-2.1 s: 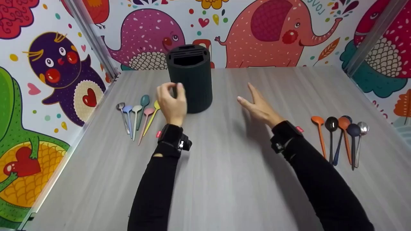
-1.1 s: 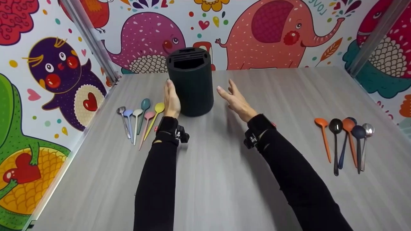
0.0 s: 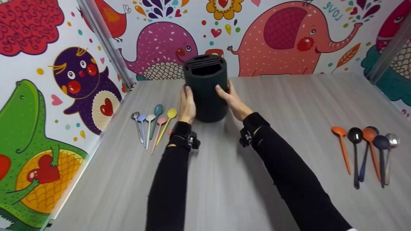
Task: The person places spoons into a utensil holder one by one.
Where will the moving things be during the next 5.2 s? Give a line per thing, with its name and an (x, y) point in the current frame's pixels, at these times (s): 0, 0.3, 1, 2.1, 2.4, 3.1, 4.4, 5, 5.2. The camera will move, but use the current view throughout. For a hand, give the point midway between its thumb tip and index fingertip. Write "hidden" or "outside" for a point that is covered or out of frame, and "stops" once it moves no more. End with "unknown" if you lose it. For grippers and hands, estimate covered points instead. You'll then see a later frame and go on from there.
dark green cylindrical utensil holder: (207, 89) (213, 89) (232, 96) (249, 107) stops
orange spoon: (343, 148) (343, 148) (343, 148) (343, 148) (343, 148) (343, 148) (322, 131) (319, 128) (318, 124)
left hand: (185, 88) (192, 88) (209, 95) (225, 94) (229, 78) (230, 82) stops
right hand: (223, 86) (226, 88) (245, 96) (262, 109) (262, 109) (270, 113) (323, 125) (311, 104) (311, 99)

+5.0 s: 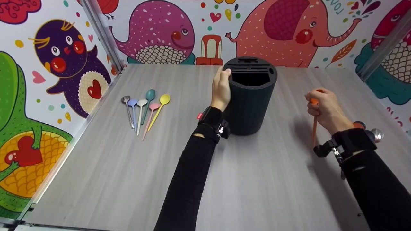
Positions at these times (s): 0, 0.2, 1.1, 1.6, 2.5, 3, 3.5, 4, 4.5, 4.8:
orange spoon: (315, 120) (315, 116) (324, 59) (310, 41) (276, 66) (272, 62) hidden hidden hidden (274, 79)
right hand: (308, 96) (309, 91) (320, 38) (297, 22) (262, 57) (261, 64) (262, 69) stops

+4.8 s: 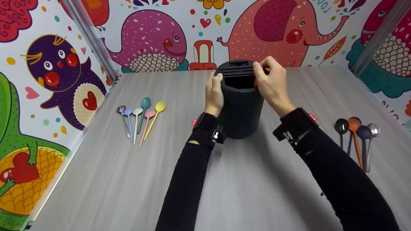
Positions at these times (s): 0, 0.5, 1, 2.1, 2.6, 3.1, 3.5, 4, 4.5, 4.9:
orange spoon: (256, 83) (239, 85) stops
glossy black spoon: (342, 136) (342, 136) (342, 136) (342, 136) (326, 145) (322, 141) (312, 139) (303, 137) (290, 134) (286, 126)
right hand: (256, 71) (275, 71) (316, 97) unknown

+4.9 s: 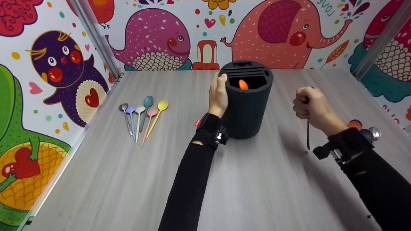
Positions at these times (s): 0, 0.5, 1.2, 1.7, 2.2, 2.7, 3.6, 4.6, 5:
glossy black spoon: (308, 122) (304, 110) (302, 86) (301, 67) (304, 48) (289, 54) (270, 63) (268, 66) (267, 63)
right hand: (303, 99) (303, 87) (315, 57) (320, 33) (331, 10) (305, 26) (267, 58) (258, 57) (256, 58)

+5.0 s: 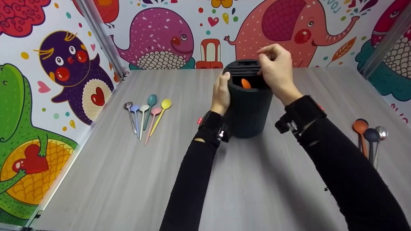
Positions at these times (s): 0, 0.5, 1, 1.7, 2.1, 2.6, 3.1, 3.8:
glossy black spoon: (269, 61) (272, 61) (278, 61) (278, 67) (276, 73) stops
right hand: (259, 57) (265, 55) (266, 57) (268, 60) (265, 68) (268, 73) (285, 76) (321, 96)

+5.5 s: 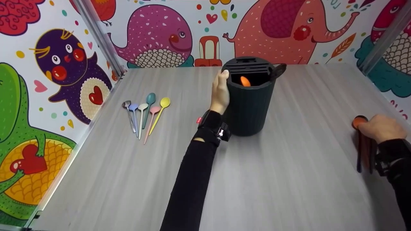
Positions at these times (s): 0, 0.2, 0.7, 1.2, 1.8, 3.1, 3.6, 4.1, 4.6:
matte dark navy spoon: (371, 149) (370, 148) (364, 142) (346, 134) (327, 126) (299, 93) (293, 80) (288, 67) (284, 52)
right hand: (369, 132) (369, 127) (361, 114) (332, 109) (319, 99) (300, 68) (296, 52) (292, 36) (285, 22)

